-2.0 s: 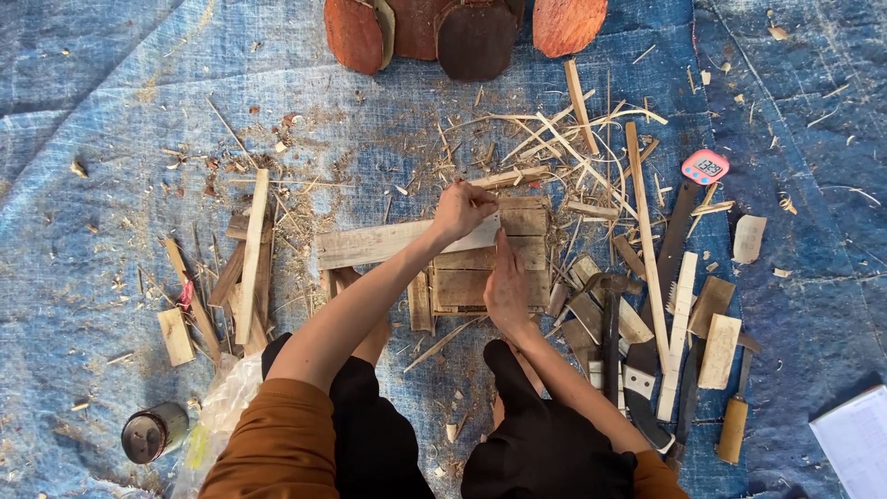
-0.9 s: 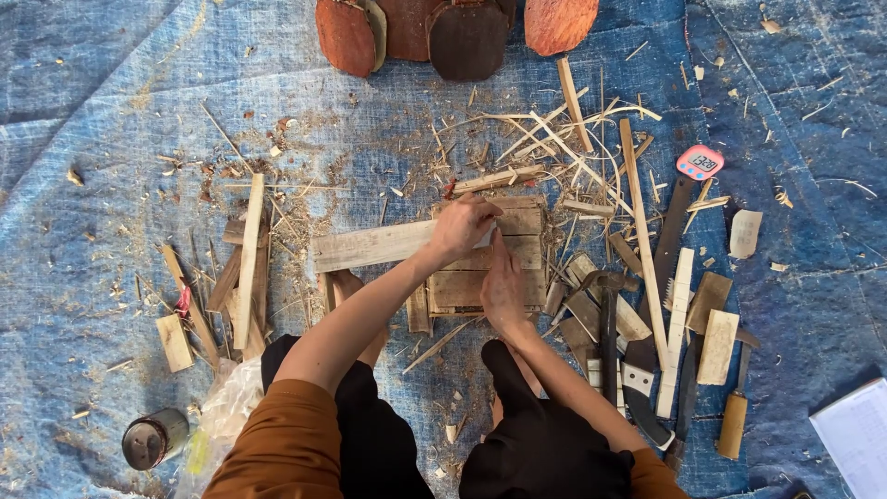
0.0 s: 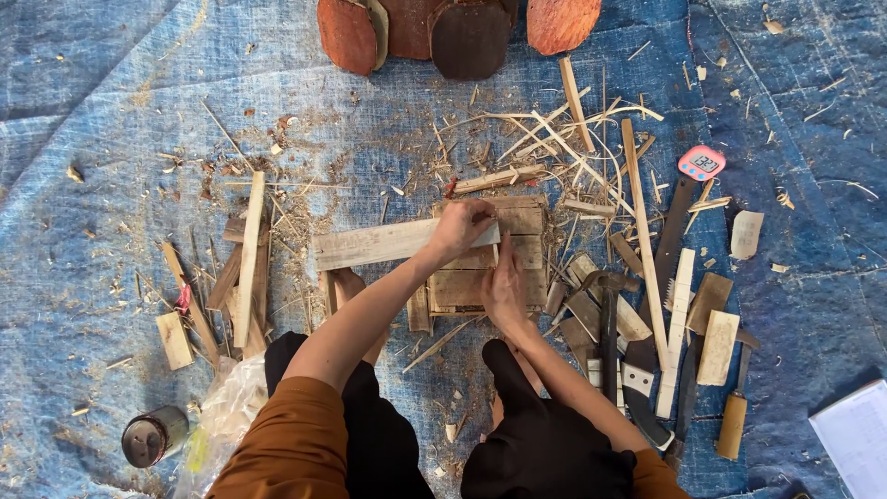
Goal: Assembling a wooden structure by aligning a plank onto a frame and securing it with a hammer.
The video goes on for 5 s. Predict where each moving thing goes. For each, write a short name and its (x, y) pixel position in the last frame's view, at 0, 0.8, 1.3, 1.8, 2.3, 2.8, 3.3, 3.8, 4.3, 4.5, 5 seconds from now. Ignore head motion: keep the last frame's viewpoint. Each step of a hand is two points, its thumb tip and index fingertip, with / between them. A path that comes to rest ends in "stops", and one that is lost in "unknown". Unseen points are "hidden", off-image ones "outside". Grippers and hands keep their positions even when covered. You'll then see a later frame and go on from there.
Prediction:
short wooden side board: (496, 256) (503, 278) (503, 278) (503, 278) (503, 278) (503, 278) (503, 278) (503, 278) (504, 272) (505, 273) (511, 269)
black-handled claw hammer: (610, 330) (611, 337) (615, 334) (568, 299) (524, 272) (527, 271) (522, 269) (519, 271) (536, 291) stops
right hand: (493, 271)/(506, 234) (603, 330)/(626, 315) (607, 327)/(625, 320) (554, 293)/(565, 282) (513, 267)/(528, 240) (516, 268)/(534, 241) (508, 264)/(528, 239) (510, 267)/(527, 240) (506, 303)/(538, 293) (510, 303)/(538, 293) (518, 296)/(539, 280)

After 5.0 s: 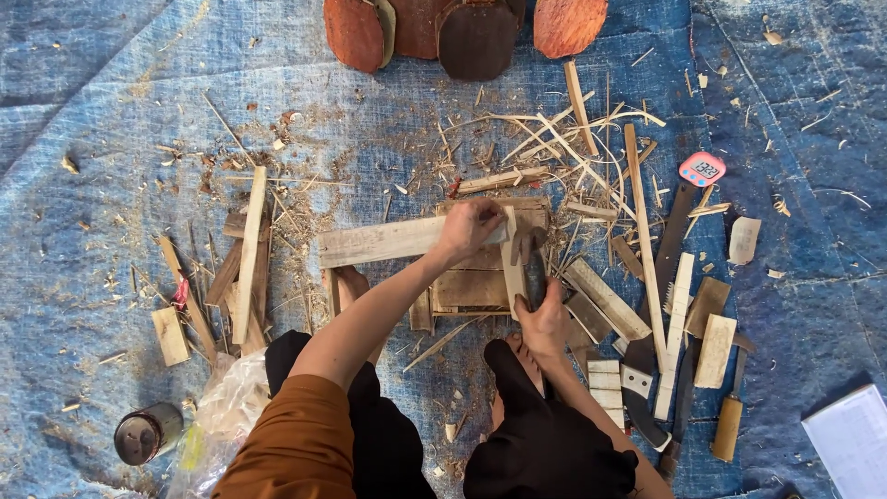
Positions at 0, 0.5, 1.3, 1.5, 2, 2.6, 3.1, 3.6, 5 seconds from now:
black-handled claw hammer: (536, 290) (528, 288) (523, 282) (521, 282) (521, 285) stops
right hand: (519, 297)/(540, 282) (509, 297)/(532, 282) (505, 295)/(521, 284) (506, 294)/(522, 283) (504, 295)/(521, 285) (514, 297)/(524, 280) (510, 293)/(524, 287) stops

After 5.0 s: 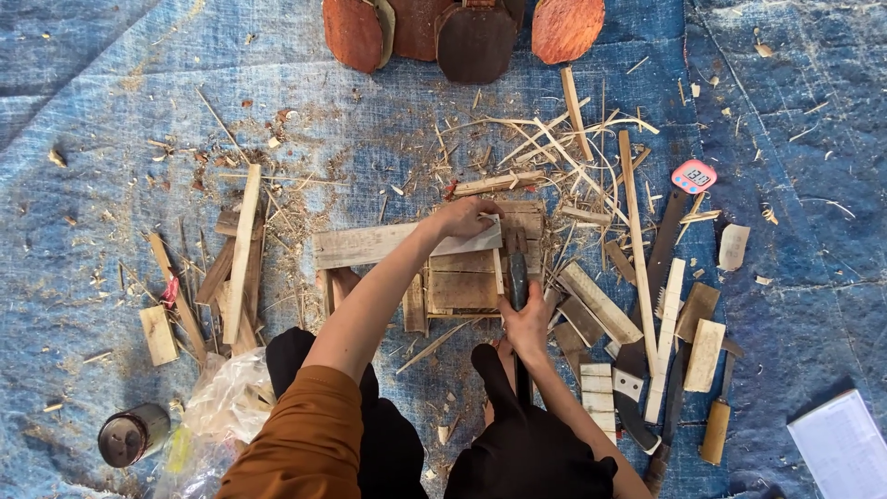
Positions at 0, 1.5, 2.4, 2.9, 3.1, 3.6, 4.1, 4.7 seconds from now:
black-handled claw hammer: (520, 291) (523, 275) (524, 274) (527, 277) (525, 276) (525, 274) (525, 268) (523, 276)
right hand: (502, 298)/(515, 292) (509, 272)/(517, 270) (507, 277)/(518, 274) (512, 274)/(520, 273) stops

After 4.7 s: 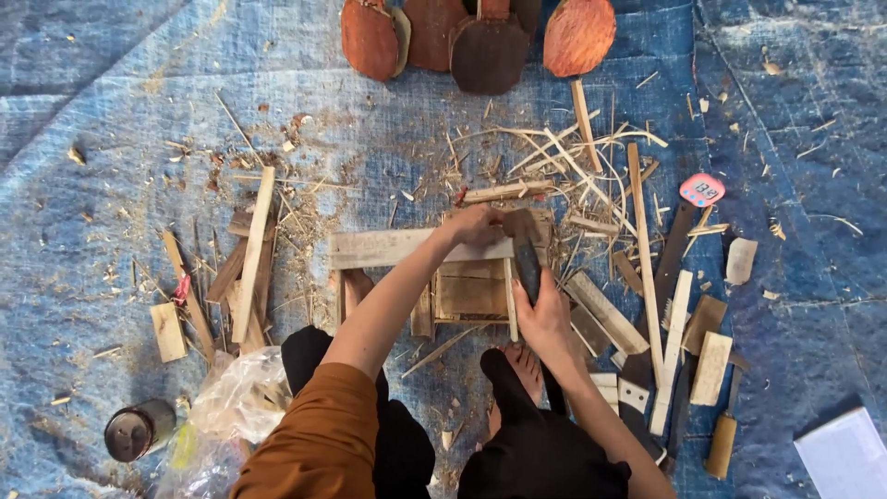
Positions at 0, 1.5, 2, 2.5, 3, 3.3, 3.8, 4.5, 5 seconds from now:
short wooden side board: (510, 288) (510, 276) stops
black-handled claw hammer: (531, 281) (604, 328) stops
left hand: (501, 230)/(508, 224) (497, 231)/(507, 223) (503, 253)/(514, 220) (504, 250)/(505, 217) (503, 228)/(503, 222) (505, 228)/(504, 223) (505, 245)/(508, 220) (497, 245)/(512, 235) (498, 241)/(518, 222)
right hand: (519, 276)/(526, 280) (493, 261)/(522, 230) (505, 259)/(515, 229) (503, 252)/(513, 230) (500, 253)/(510, 222) (499, 255)/(510, 224) (501, 250)/(511, 228) stops

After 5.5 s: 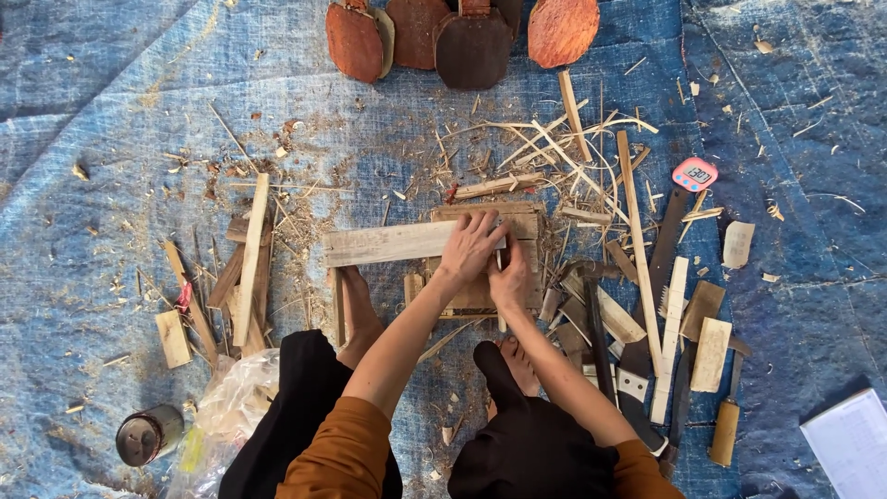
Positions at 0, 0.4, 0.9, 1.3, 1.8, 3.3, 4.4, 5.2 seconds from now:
left hand: (489, 245)/(509, 220) (488, 247)/(507, 222) (488, 240)/(504, 230) (495, 237)/(501, 232) (495, 237)/(498, 232) (492, 236)/(506, 225) (491, 245)/(503, 227) (508, 251)/(497, 230)
right hand: (488, 255)/(506, 232) (487, 253)/(499, 229) (493, 264)/(502, 239) (493, 264)/(503, 240) (493, 263)/(503, 239) (497, 274)/(502, 251) stops

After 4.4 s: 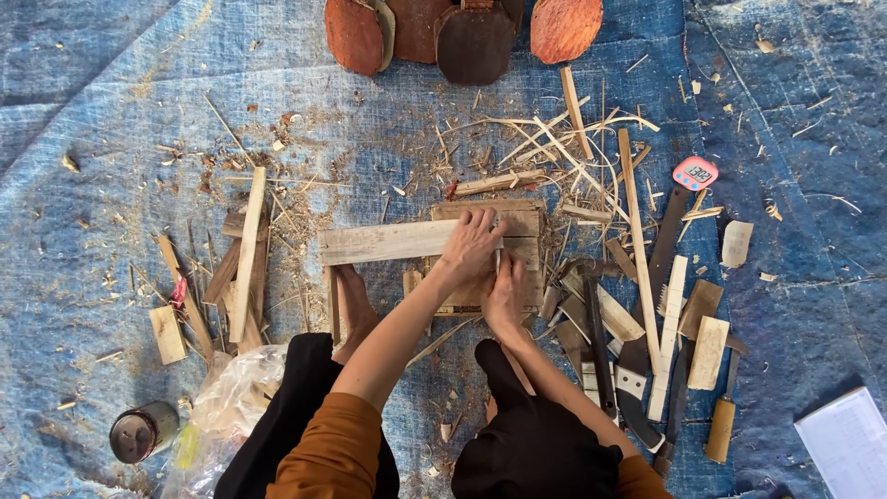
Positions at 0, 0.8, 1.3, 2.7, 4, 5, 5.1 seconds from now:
left hand: (488, 244)/(501, 225) (506, 250)/(495, 229) (499, 249)/(489, 232) (508, 249)/(498, 229) (505, 263)/(514, 233) (495, 229)/(487, 244) (497, 229)/(489, 243)
right hand: (493, 276)/(498, 249) (493, 275)/(497, 252) (491, 222)/(506, 215) (601, 316)/(607, 309) (498, 296)/(505, 263) stops

